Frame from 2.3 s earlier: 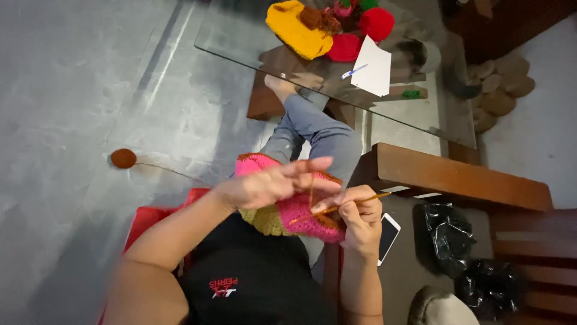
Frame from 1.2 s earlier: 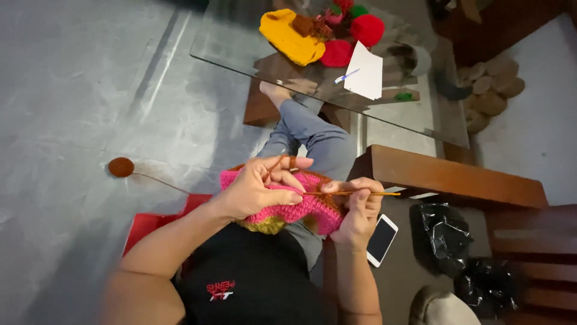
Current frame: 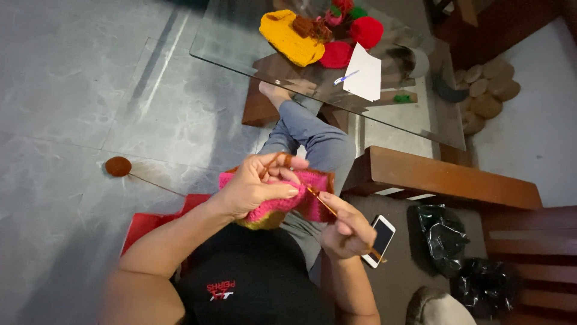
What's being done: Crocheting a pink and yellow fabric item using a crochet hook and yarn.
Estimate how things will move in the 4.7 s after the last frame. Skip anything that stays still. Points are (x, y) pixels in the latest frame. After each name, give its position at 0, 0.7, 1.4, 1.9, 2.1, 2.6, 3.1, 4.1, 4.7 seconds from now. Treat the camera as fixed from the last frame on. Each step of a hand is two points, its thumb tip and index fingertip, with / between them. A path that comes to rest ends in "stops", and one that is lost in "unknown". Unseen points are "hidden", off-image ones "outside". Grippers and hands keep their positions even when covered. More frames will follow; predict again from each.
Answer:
orange crochet hook: (343, 221) (344, 192) (343, 192) (330, 208) (317, 208) (343, 222) (340, 195) (318, 202) (353, 211)
left hand: (300, 191)/(305, 160) (300, 209)/(309, 193) (280, 178)/(272, 195) (304, 192)/(298, 141) (305, 191)/(299, 145) (297, 195)/(304, 158) (306, 210)/(314, 174) (312, 205)/(307, 150) (299, 203)/(309, 164)
right hand: (343, 236)/(336, 214) (354, 184)/(342, 188) (351, 180)/(341, 186) (322, 210)/(317, 206) (307, 205)/(307, 200) (346, 229)/(335, 220) (358, 192)/(347, 193) (309, 205)/(311, 204) (363, 216)/(351, 211)

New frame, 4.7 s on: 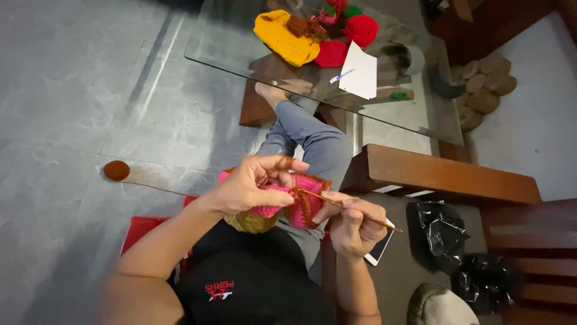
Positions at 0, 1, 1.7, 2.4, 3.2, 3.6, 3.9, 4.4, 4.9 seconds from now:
pink and yellow crochet piece: (275, 203) (284, 206) (284, 199) (290, 192) (277, 181) (278, 195) (277, 194) (276, 183) (274, 188)
orange crochet hook: (349, 209) (348, 193) (331, 168) (330, 166) (332, 191) (338, 182) (339, 188) (303, 192) (339, 214)
left hand: (295, 203)/(304, 163) (284, 184)/(271, 186) (291, 185)/(302, 170) (290, 170)/(293, 183) (303, 198)/(297, 139) (293, 203)/(300, 148) (292, 202)/(295, 149) (296, 194)/(296, 148) (291, 194)/(300, 159)
right hand: (359, 214)/(347, 209) (353, 185)/(343, 192) (333, 151)/(329, 166) (332, 157)/(328, 161) (329, 190)/(320, 181) (354, 174)/(340, 177) (347, 184)/(337, 187) (298, 196)/(295, 191) (340, 220)/(327, 213)

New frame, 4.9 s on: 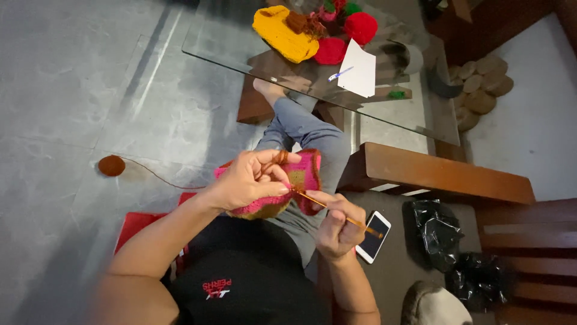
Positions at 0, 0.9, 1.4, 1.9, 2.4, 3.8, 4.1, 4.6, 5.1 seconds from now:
orange crochet hook: (337, 212) (314, 202) (336, 201) (319, 187) (337, 185) (341, 206) (327, 200) (329, 192) (335, 190)
left hand: (289, 192)/(298, 157) (296, 191)/(291, 145) (292, 189)/(298, 151) (298, 199)/(303, 162) (271, 171)/(249, 179) (294, 204)/(295, 138) (295, 206)/(287, 134) (300, 203)/(289, 133) (294, 188)/(290, 144)
right hand: (339, 218)/(325, 211) (300, 189)/(301, 186) (343, 205)/(332, 197) (327, 182)/(319, 186) (351, 175)/(338, 180) (345, 206)/(334, 202) (335, 204)/(325, 199) (337, 192)/(327, 191) (355, 192)/(338, 186)

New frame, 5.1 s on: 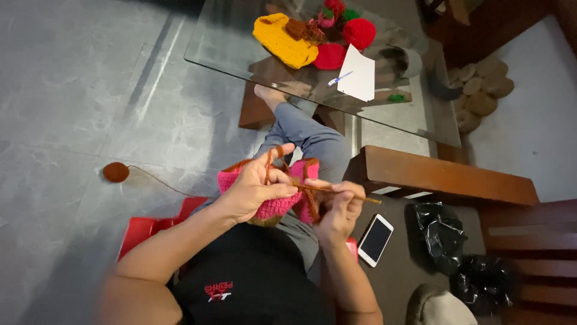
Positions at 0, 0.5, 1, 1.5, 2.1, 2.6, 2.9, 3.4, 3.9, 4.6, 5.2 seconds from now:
orange crochet hook: (335, 192) (345, 191) (346, 198) (344, 205) (333, 193) (305, 193) (321, 197) (341, 204) (343, 200) (328, 191) (332, 194)
left hand: (295, 191)/(290, 148) (299, 194)/(300, 178) (296, 193)/(296, 179) (302, 192)/(298, 179) (298, 196)/(287, 139) (292, 191)/(266, 132) (296, 196)/(276, 132) (291, 201)/(293, 137) (292, 203)/(304, 149) (300, 211)/(294, 151) (300, 196)/(308, 172)
right hand: (355, 194)/(338, 188) (365, 189)/(350, 187) (360, 200)/(346, 195) (351, 208)/(338, 200) (340, 195)/(331, 188) (299, 193)/(297, 187) (319, 201)/(310, 189) (352, 208)/(339, 202) (357, 202)/(341, 199) (340, 192)/(326, 188) (339, 195)/(328, 188)

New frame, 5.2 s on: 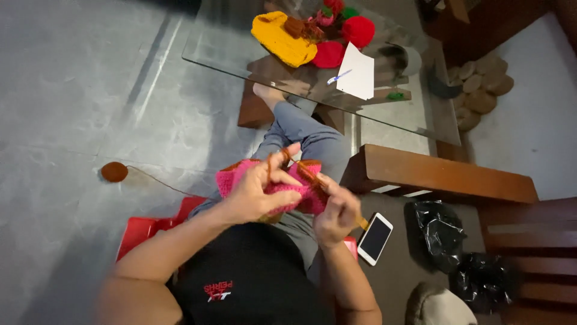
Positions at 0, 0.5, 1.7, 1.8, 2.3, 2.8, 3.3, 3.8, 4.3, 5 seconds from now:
orange crochet hook: (331, 193) (333, 188) (336, 220) (339, 218) (334, 190) (335, 190) (306, 200) (341, 202) (319, 209) (333, 217)
left hand: (299, 196)/(307, 171) (291, 197)/(298, 147) (290, 193)/(295, 157) (290, 195)/(295, 162) (299, 197)/(301, 179) (300, 219)/(290, 130) (297, 205)/(276, 138) (293, 195)/(295, 143) (299, 204)/(297, 148) (287, 202)/(301, 157)
right hand: (338, 194)/(327, 187) (349, 179)/(334, 183) (337, 228)/(326, 222) (344, 221)/(331, 216) (344, 187)/(333, 188) (344, 188)/(336, 192) (296, 210)/(298, 202) (355, 205)/(341, 202) (309, 213)/(308, 207) (341, 224)/(326, 218)

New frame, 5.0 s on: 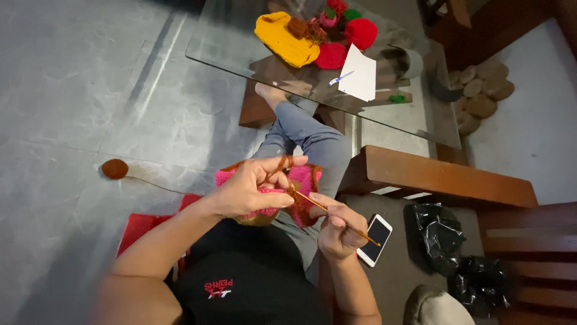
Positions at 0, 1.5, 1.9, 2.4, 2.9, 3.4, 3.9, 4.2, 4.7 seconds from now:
pink and yellow crochet piece: (272, 197) (275, 192) (277, 199) (276, 196) (274, 197) (278, 195) (276, 192) (273, 194) (286, 200)
orange crochet hook: (335, 217) (319, 189) (339, 193) (328, 213) (342, 217) (335, 194) (313, 207) (342, 211) (337, 196)
left hand: (289, 201)/(304, 157) (300, 206)/(294, 137) (296, 203)/(302, 148) (292, 188)/(292, 142) (295, 193)/(300, 154) (304, 216)/(301, 142) (300, 207)/(299, 149) (291, 200)/(301, 163) (288, 191)/(292, 181)
right hand: (343, 224)/(328, 218) (315, 190)/(307, 185) (360, 191)/(343, 190) (314, 238)/(317, 215) (350, 223)/(336, 214) (351, 193)/(336, 193) (306, 214)/(302, 205) (360, 219)/(343, 213) (352, 190)/(340, 194)

